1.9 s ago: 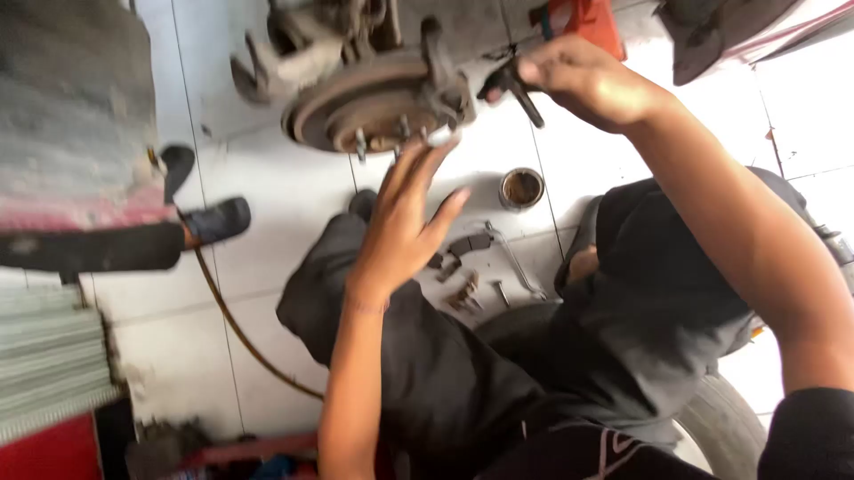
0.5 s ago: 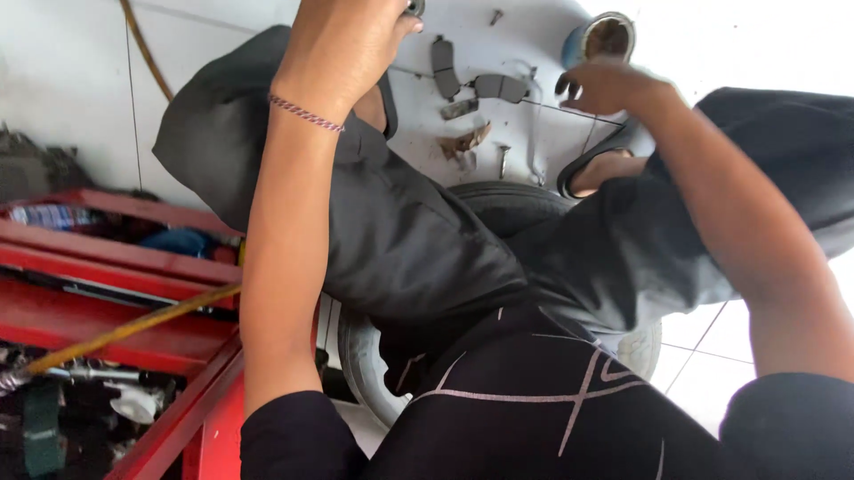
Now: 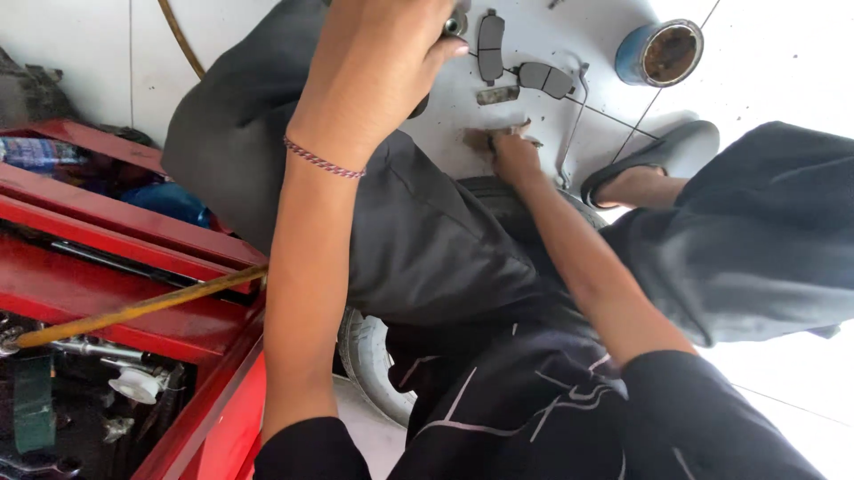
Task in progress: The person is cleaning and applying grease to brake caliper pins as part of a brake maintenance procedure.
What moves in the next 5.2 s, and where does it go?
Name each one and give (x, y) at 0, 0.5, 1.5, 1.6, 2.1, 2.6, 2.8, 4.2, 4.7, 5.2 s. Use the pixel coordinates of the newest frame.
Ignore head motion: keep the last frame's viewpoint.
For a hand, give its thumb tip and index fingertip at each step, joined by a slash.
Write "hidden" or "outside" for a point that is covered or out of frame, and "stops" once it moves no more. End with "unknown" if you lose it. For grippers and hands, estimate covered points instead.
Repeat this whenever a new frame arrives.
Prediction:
metal caliper slide pin: (455, 24) (483, 33) (596, 95) (597, 97) (581, 97) (501, 43) (558, 49) (471, 4) (543, 24) hidden
crumpled stained rag: (483, 141) (576, 17) (597, 135) (603, 123) (616, 113) (721, 22) (562, 44) (507, 120) stops
left hand: (457, 43)/(441, 16) (490, 61)/(484, 17) (584, 123)/(619, 56) (582, 129)/(614, 62) (558, 125)/(572, 55) (483, 62)/(469, 10) (561, 73)/(546, 14) (451, 41)/(453, 3) (516, 33)/outside (430, 108)/(410, 120)
right hand: (495, 156)/(504, 143) (616, 36)/(624, 15) (621, 102)/(597, 115) (610, 112)/(595, 121) (607, 122)/(601, 122) (674, 64)/(676, 59) (556, 101)/(570, 75) unknown

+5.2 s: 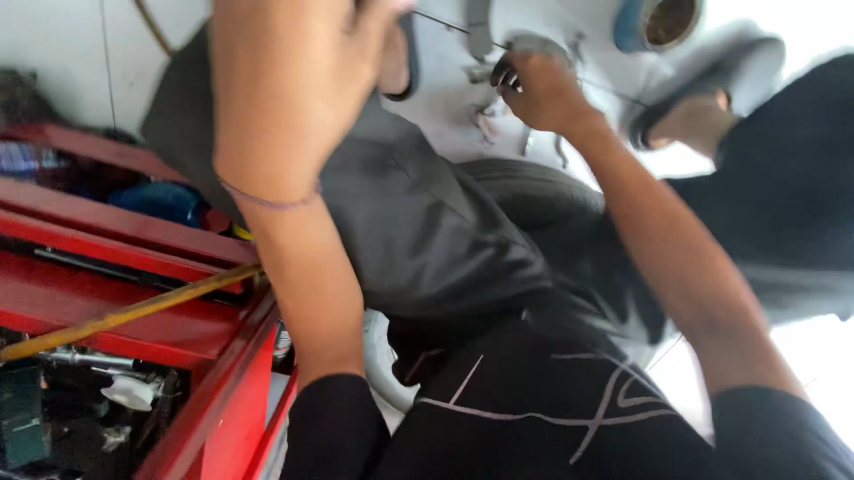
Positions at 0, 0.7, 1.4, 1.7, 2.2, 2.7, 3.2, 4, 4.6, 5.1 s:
metal caliper slide pin: hidden hidden outside outside (686, 0) (653, 57) outside (654, 72) (655, 80) (664, 90)
folded piece of gray sandpaper: (480, 73) (522, 61) (698, 8) (645, 33) (675, 33) (648, 105) (698, 75) (647, 110) (664, 100) (639, 131)
left hand: outside/(369, 5) outside outside outside (668, 31)/outside (595, 89)/(660, 18) (566, 28)/outside (601, 95)/(658, 41) (612, 109)/(659, 53) (605, 98)/(670, 71)
right hand: (501, 88)/(503, 75) (542, 34)/(547, 13) (687, 11)/outside (675, 24)/outside (690, 22)/outside (664, 93)/(646, 81) (730, 70)/(771, 23) (670, 111)/(674, 77) (675, 111)/(663, 78) (670, 137)/(654, 103)

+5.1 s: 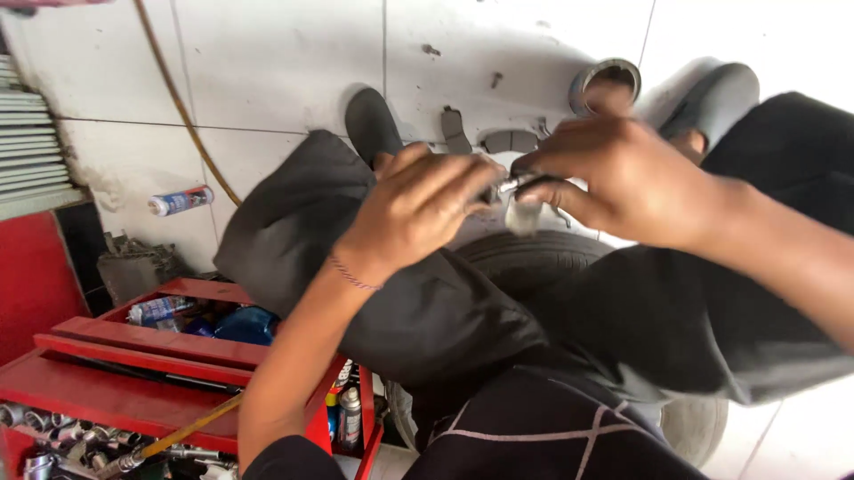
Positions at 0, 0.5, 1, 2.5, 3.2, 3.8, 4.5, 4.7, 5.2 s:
metal caliper slide pin: (511, 187) (519, 191) (529, 205) (548, 200) (549, 198) (534, 185) (540, 188) (537, 184) (538, 192)
folded piece of gray sandpaper: (524, 211) (542, 212) (561, 228) (546, 227) (572, 223) (560, 210) (563, 209) (558, 204) (555, 200)
left hand: (482, 201)/(502, 177) (484, 199)/(508, 177) (489, 209)/(510, 186) (515, 210)/(547, 180) (527, 208)/(541, 179) (511, 211)/(521, 175) (508, 212)/(510, 171) (520, 205)/(516, 169) (526, 218)/(536, 175)
right hand: (535, 211)/(521, 191) (552, 207)/(543, 197) (555, 212)/(545, 230) (555, 219)/(550, 203) (565, 202)/(558, 206) (568, 204)/(560, 199) (575, 207)/(568, 185) (573, 196)/(564, 172) (564, 201)/(558, 179)

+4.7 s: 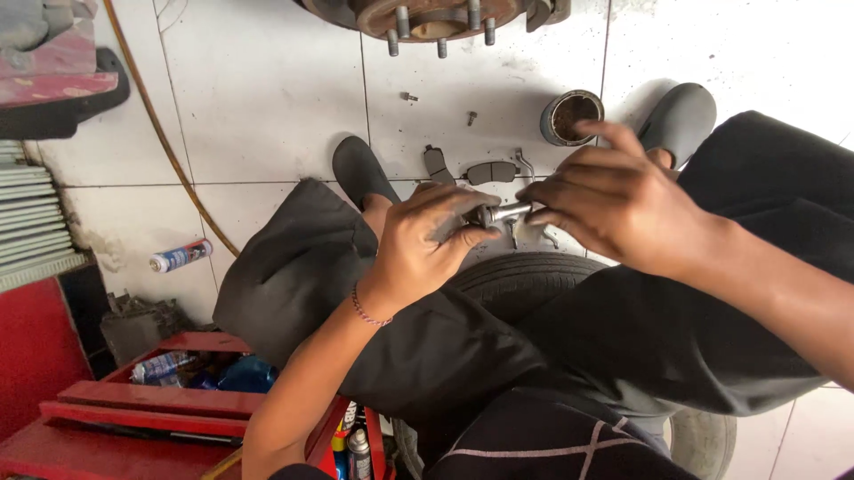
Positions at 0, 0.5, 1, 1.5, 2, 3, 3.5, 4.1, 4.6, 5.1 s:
metal caliper slide pin: (510, 211) (512, 218) (509, 210) (515, 216) (529, 225) (510, 205) (515, 211) (517, 228) (519, 217) (522, 217)
folded piece of gray sandpaper: (531, 228) (529, 225) (522, 222) (528, 238) (563, 255) (546, 209) (525, 229) (529, 252) (529, 245) (554, 245)
left hand: (495, 231)/(488, 198) (504, 242)/(507, 203) (505, 234)/(508, 195) (507, 239)/(507, 202) (497, 245)/(499, 208) (492, 231)/(484, 193) (503, 242)/(498, 202) (506, 254)/(517, 210) (508, 240)/(508, 200) (508, 233)/(505, 192)
right hand: (545, 219)/(534, 198) (538, 224)/(530, 204) (535, 225)/(528, 204) (545, 229)/(538, 209) (556, 228)/(541, 232) (549, 211)/(538, 189) (541, 226)/(534, 199) (538, 244)/(531, 223) (537, 239)/(530, 228) (547, 227)/(534, 230)

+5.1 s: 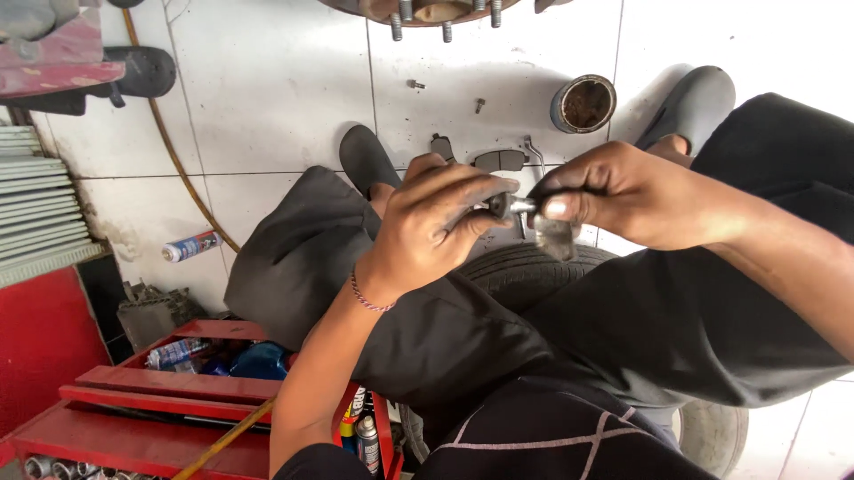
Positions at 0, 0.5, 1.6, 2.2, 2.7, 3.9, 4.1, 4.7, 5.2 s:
metal caliper slide pin: (520, 205) (508, 193) (511, 204) (509, 212) (513, 205) (505, 185) (501, 178) (508, 217) (534, 253)
folded piece of gray sandpaper: (555, 233) (545, 223) (527, 218) (516, 238) (536, 233) (558, 216) (532, 200) (572, 230) (612, 246)
left hand: (506, 223)/(503, 181) (486, 201)/(479, 161) (505, 228)/(502, 186) (499, 237)/(507, 194) (508, 223)/(499, 183) (484, 198)/(470, 156) (476, 196)/(463, 158) (459, 249)/(437, 201) (479, 301)/(464, 261)
right hand: (547, 215)/(534, 219) (546, 206)/(538, 205) (535, 212)/(531, 191) (529, 232)/(524, 216) (530, 220)/(523, 225) (545, 200)/(537, 212) (551, 197)/(554, 173) (600, 215)/(611, 182) (581, 263)/(589, 221)

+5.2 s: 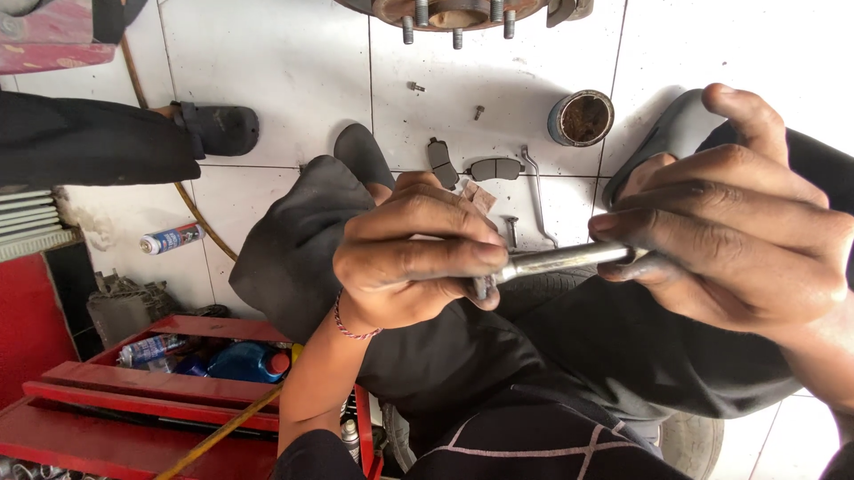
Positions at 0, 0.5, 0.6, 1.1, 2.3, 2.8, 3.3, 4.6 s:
metal caliper slide pin: (558, 259) (534, 255) (530, 241) (523, 219) hidden (351, 151) (371, 153) hidden
folded piece of gray sandpaper: (635, 256) (563, 230) (551, 226) (535, 256) hidden hidden hidden hidden
open blue grease can: (580, 119) (580, 119) (580, 119) (580, 119) (580, 119) (580, 119) (576, 105) (555, 123)
left hand: (499, 305)/(490, 264) (512, 300)/(507, 250) (521, 284)/(508, 233) (522, 243)/(512, 187) unknown
right hand: (604, 271)/(613, 230) (590, 218)/(580, 214) (567, 214)/(570, 204) (552, 233)/(555, 214) (491, 238)/(486, 229) (476, 230)/(469, 220) (566, 141)/(609, 96) (553, 159)/(556, 118)

